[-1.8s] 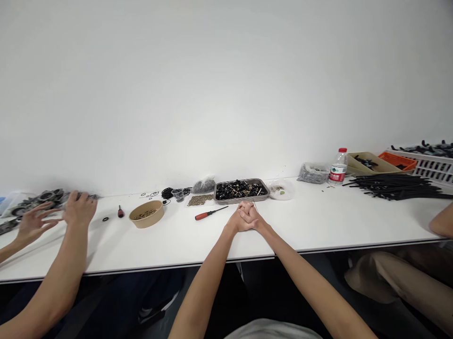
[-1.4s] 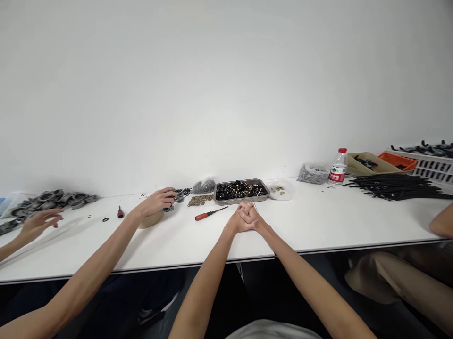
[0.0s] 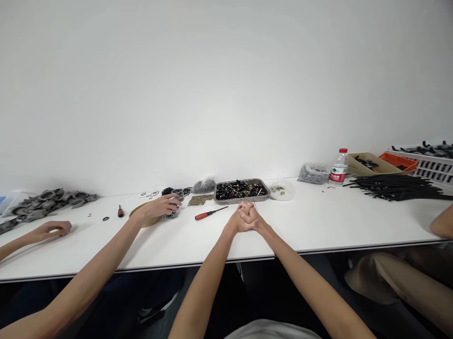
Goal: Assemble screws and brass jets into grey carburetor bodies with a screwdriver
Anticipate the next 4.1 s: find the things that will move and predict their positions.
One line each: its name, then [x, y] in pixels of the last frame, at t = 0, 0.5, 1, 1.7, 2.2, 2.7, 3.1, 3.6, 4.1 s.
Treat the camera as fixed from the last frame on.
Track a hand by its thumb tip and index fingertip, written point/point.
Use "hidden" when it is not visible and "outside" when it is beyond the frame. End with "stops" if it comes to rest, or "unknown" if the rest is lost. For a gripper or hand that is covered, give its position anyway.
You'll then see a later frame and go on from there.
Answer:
grey carburetor body: [171, 211] [171, 211] [171, 211] [171, 211] hidden hidden hidden hidden [183, 208]
right hand: [237, 210]/[238, 211] [237, 210]/[238, 210] [240, 212]/[238, 207] [248, 201]/[246, 201] [250, 201]/[248, 203] [250, 201]/[248, 204] stops

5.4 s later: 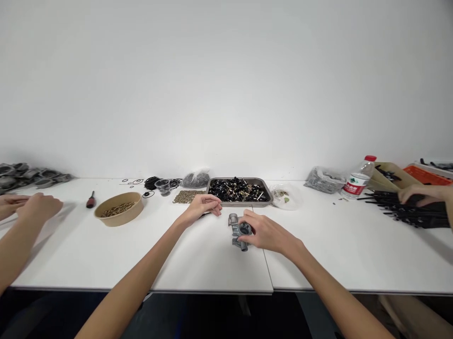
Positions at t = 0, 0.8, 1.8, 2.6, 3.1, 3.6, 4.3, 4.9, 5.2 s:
left hand: [221, 201]/[222, 202] [216, 200]/[221, 197] [215, 199]/[221, 196] [217, 198]/[224, 195] [213, 196]/[220, 193] [213, 198]/[219, 195] [216, 200]/[220, 198] [221, 195]/[221, 193] [222, 197]/[221, 194]
right hand: [241, 239]/[242, 228] [254, 177]/[253, 179] [260, 182]/[259, 181] [254, 187]/[253, 188] [251, 187]/[251, 188] [254, 194]/[247, 187] [247, 181]/[246, 180] [223, 192]/[220, 192] [223, 195]/[220, 192]

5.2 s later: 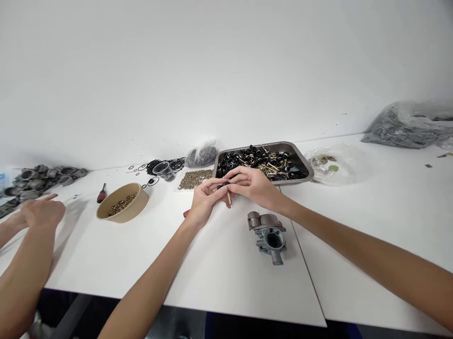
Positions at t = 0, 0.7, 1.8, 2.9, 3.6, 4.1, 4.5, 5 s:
grey carburetor body: [270, 235] [270, 235] [266, 221] stops
brass shaft with black lever: [227, 189] [226, 192] [240, 199] [243, 205] [245, 209] [249, 210] stops
left hand: [228, 188]/[227, 181] [227, 186]/[225, 184] [241, 196]/[233, 192] [246, 203]/[237, 200] [245, 202]/[237, 204] [246, 206]/[245, 209] [246, 210]/[246, 208] [248, 210]/[248, 212]
right hand: [228, 187]/[223, 181] [245, 188]/[245, 192] [263, 197]/[260, 196] stops

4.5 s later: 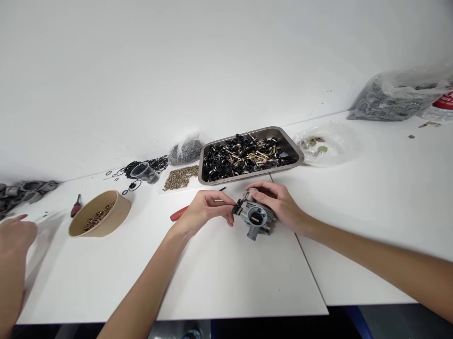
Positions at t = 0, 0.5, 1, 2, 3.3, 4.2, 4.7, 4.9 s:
left hand: [236, 208]/[236, 205] [237, 209]/[238, 209] [241, 212]/[238, 212] [238, 213]/[239, 211] [237, 217]/[234, 211] [238, 217]/[236, 212] [235, 219]/[239, 213] [237, 227]/[243, 218]

